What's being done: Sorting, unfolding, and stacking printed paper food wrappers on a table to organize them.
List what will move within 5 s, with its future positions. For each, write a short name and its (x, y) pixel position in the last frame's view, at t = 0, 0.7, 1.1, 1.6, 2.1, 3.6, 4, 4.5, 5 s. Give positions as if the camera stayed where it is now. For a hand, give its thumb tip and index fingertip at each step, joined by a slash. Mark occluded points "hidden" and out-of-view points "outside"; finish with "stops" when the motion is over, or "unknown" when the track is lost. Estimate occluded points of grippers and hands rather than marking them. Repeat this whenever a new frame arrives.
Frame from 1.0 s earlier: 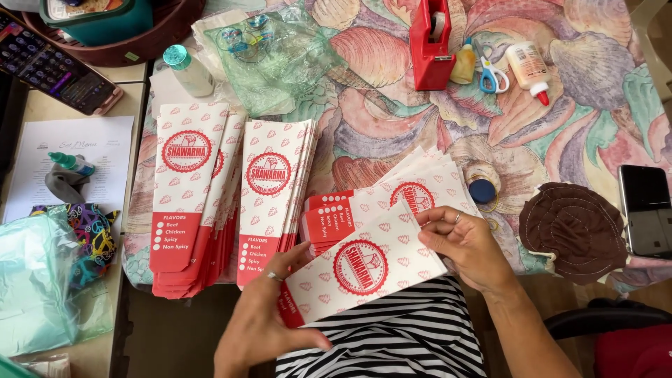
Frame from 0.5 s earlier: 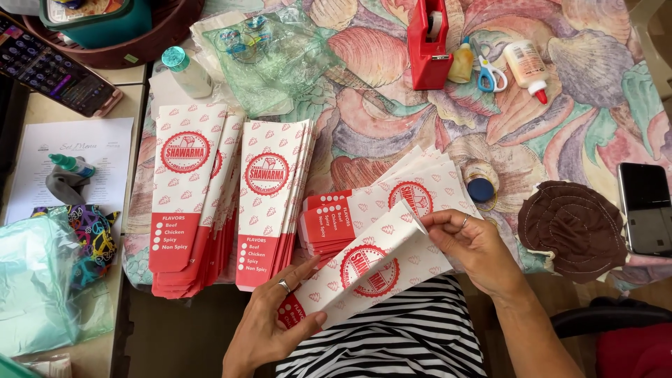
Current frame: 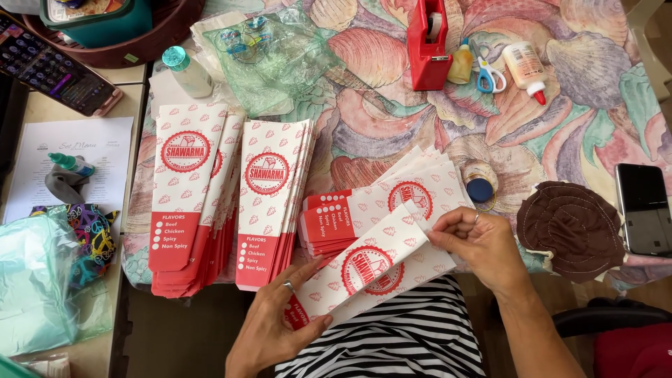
bunch of red and white shawarma wrappers: (363, 271) (380, 278) (379, 280) (375, 282) (372, 281) (346, 276) (209, 287) (353, 275) (238, 285)
red and white shawarma wrapper: hidden hidden hidden hidden hidden (403, 254) (405, 207) (402, 203) hidden
left hand: (329, 318)/(321, 258) (360, 349)/(345, 260) (349, 324)/(347, 262) (338, 307)/(342, 262) (339, 331)/(332, 262) (307, 326)/(297, 263) (187, 360)/(153, 293) (313, 323)/(308, 257) (211, 355)/(192, 298)
right hand: (430, 241)/(433, 229) (442, 240)/(427, 217) (450, 228)/(427, 220) (439, 249)/(432, 220) (438, 247)/(434, 234) (445, 234)/(443, 217) (476, 195)/(472, 185) (418, 251)/(415, 228) (474, 198)/(472, 189)

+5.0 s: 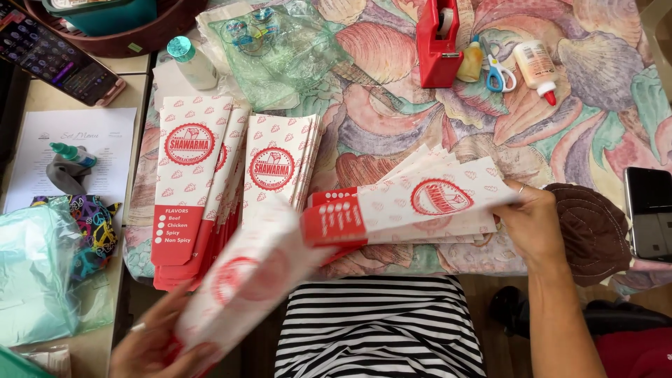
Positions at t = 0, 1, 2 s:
bunch of red and white shawarma wrappers: (242, 281) (211, 276) (413, 209)
left hand: (214, 351)/(195, 294) (188, 345)/(152, 278) (388, 262)/(382, 181)
right hand: (481, 200)/(479, 190) (489, 196)/(490, 182) (485, 198)/(490, 171)

